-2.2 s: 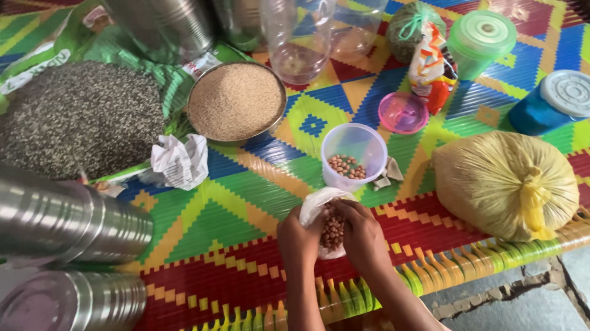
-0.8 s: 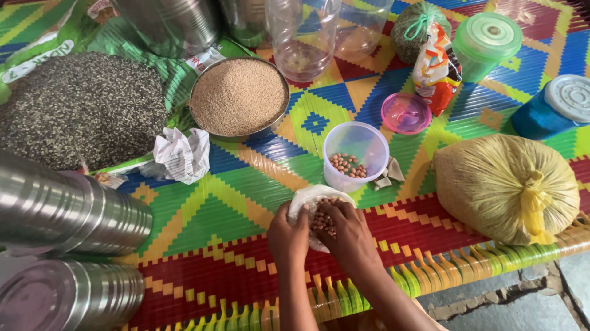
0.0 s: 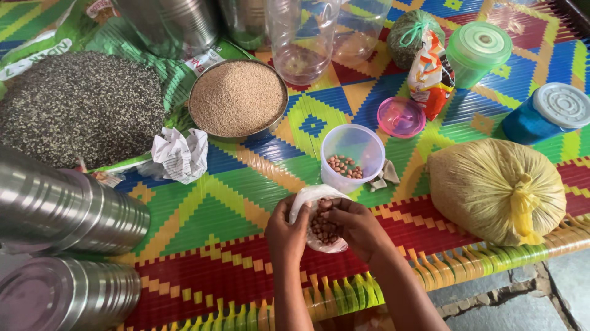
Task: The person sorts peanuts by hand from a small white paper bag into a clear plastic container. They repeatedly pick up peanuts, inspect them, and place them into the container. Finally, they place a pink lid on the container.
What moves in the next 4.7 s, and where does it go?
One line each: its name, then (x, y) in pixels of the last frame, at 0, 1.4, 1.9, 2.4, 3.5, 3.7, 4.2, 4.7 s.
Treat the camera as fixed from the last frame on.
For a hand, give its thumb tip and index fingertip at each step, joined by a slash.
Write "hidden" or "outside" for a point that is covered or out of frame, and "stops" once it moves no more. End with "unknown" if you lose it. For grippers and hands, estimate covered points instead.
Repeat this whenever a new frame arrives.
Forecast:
small white bag of peanuts: (322, 219) (323, 221) (329, 216) (320, 215) (308, 214) stops
handful of peanuts: (325, 205) (344, 166) hidden hidden hidden hidden hidden hidden
left hand: (307, 203)/(298, 197) (280, 199)/(279, 193) (303, 203)/(295, 208) (304, 215)/(297, 212) (305, 232)/(294, 207) (305, 234)/(294, 205) (308, 230)/(302, 207) (312, 228)/(319, 202)
right hand: (330, 211)/(323, 206) (339, 161)/(337, 161) (355, 219)/(360, 215) (343, 221)/(346, 216) (321, 231)/(322, 202) (316, 230)/(318, 203) (316, 230)/(315, 208) (316, 227)/(310, 207)

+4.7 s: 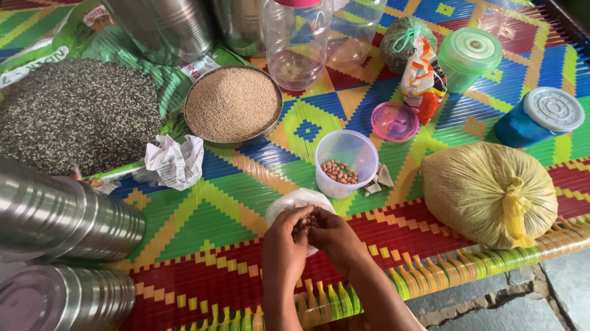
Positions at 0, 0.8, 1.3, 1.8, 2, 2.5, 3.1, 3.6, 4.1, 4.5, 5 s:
small white bag of peanuts: (301, 215) (299, 222) (302, 226) (301, 228) (302, 228) (298, 223) (303, 221) (308, 218) (317, 219) (318, 220) (307, 219)
handful of peanuts: (306, 222) (310, 227) (360, 181) (343, 174) hidden hidden hidden hidden hidden hidden hidden
left hand: (303, 232)/(310, 207) (275, 208)/(278, 199) (281, 208)/(283, 203) (278, 211)/(281, 203) (277, 210)/(279, 201) (273, 216)/(257, 204) (281, 213)/(276, 195) (290, 222)/(278, 201) (299, 222)/(297, 203) (310, 212)/(304, 199) (287, 208)/(279, 195)
right hand: (308, 232)/(302, 212) (320, 210)/(306, 212) (374, 167)/(362, 166) (326, 170)/(326, 176) (333, 155)/(330, 151) (318, 224)/(320, 215) (317, 224)/(312, 209) (306, 229)/(308, 209) (307, 223)/(309, 213) (317, 210)/(311, 208) (322, 207)/(311, 205)

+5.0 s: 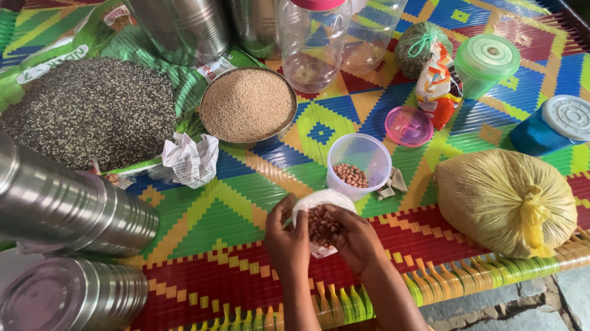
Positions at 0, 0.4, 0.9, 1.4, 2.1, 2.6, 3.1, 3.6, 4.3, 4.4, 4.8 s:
handful of peanuts: (326, 224) (332, 218) (337, 219) (374, 197) hidden hidden hidden hidden hidden hidden hidden
left hand: (303, 210)/(294, 197) (296, 209)/(298, 204) (294, 209)/(294, 202) (302, 205)/(301, 194) (305, 203)/(304, 195) (300, 204)/(300, 196) (306, 205)/(306, 200) (304, 229)/(299, 209) (307, 233)/(302, 214) (311, 231)/(305, 214) (317, 230)/(314, 212)
right hand: (336, 210)/(325, 208) (348, 207)/(333, 205) (352, 208)/(328, 201) (419, 179)/(368, 176) (430, 155)/(383, 157) (343, 235)/(350, 222) (343, 217)/(348, 206) (328, 230)/(325, 210) (320, 236)/(319, 212) stops

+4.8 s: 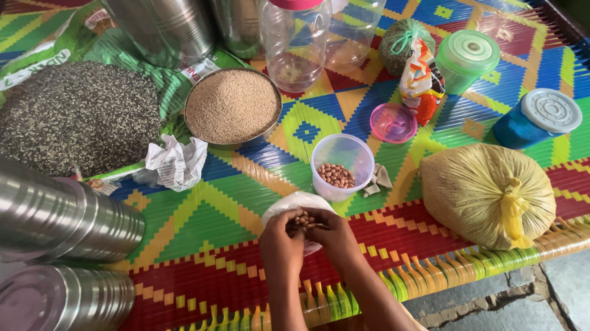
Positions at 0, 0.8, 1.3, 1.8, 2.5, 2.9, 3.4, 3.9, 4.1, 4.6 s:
handful of peanuts: (303, 221) (306, 223) (310, 222) (337, 223) hidden hidden hidden hidden hidden hidden
left hand: (302, 230)/(298, 212) (284, 211)/(283, 201) (298, 216)/(297, 206) (283, 207)/(282, 198) (277, 208)/(278, 200) (269, 210)/(270, 201) (288, 222)/(263, 196) (295, 224)/(289, 199) (287, 221)/(273, 198) (290, 218)/(286, 212)
right hand: (306, 231)/(303, 213) (319, 215)/(301, 209) (320, 211)/(305, 209) (346, 203)/(330, 202) (338, 168)/(334, 154) (323, 226)/(323, 219) (314, 230)/(308, 206) (321, 223)/(318, 210) (323, 221)/(321, 209) (307, 220)/(313, 206)

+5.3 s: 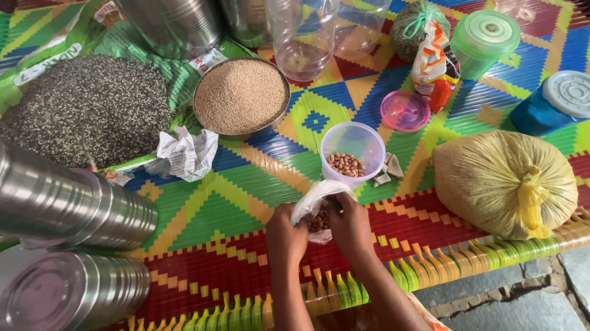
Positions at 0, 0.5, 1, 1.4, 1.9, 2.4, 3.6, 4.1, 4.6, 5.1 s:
small white bag of peanuts: (322, 211) (319, 211) (317, 212) (313, 209) (298, 213) (298, 213) (314, 215) stops
handful of peanuts: hidden hidden hidden hidden hidden (312, 211) (327, 216) (332, 219) (323, 222) (372, 176)
left hand: (304, 221)/(302, 208) (300, 214)/(295, 207) (299, 209)/(283, 191) (316, 209)/(318, 202) (302, 207)/(304, 196) (304, 216)/(302, 197) (321, 203)/(321, 195) (349, 215)/(350, 204) (344, 210)/(347, 208) (278, 198)/(284, 195)
right hand: (328, 204)/(331, 198) (330, 205)/(330, 198) (312, 225)/(315, 199) (311, 226)/(302, 211) (311, 216)/(307, 203) (329, 200)/(319, 192) (337, 196)/(325, 195) (341, 202)/(326, 199) (338, 201)/(321, 200) (392, 158)/(379, 156)

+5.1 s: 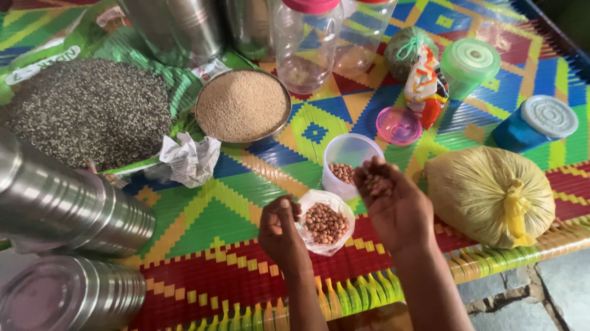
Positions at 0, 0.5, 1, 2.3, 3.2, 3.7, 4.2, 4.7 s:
handful of peanuts: hidden hidden hidden (330, 224) (331, 225) (331, 226) (355, 217) hidden
left hand: (285, 201)/(289, 199) (283, 202)/(289, 199) (312, 204)/(312, 202) (327, 224)/(320, 214) (337, 219)/(336, 211) (330, 207)/(327, 213) (308, 199)/(316, 208) (311, 201)/(316, 208)
right hand: (394, 167)/(382, 164) (386, 156)/(377, 147) (343, 222)/(338, 212) (336, 222)/(332, 211) (338, 221)/(327, 214) (336, 222)/(324, 213) (361, 214)/(351, 204) (390, 134)/(382, 129)

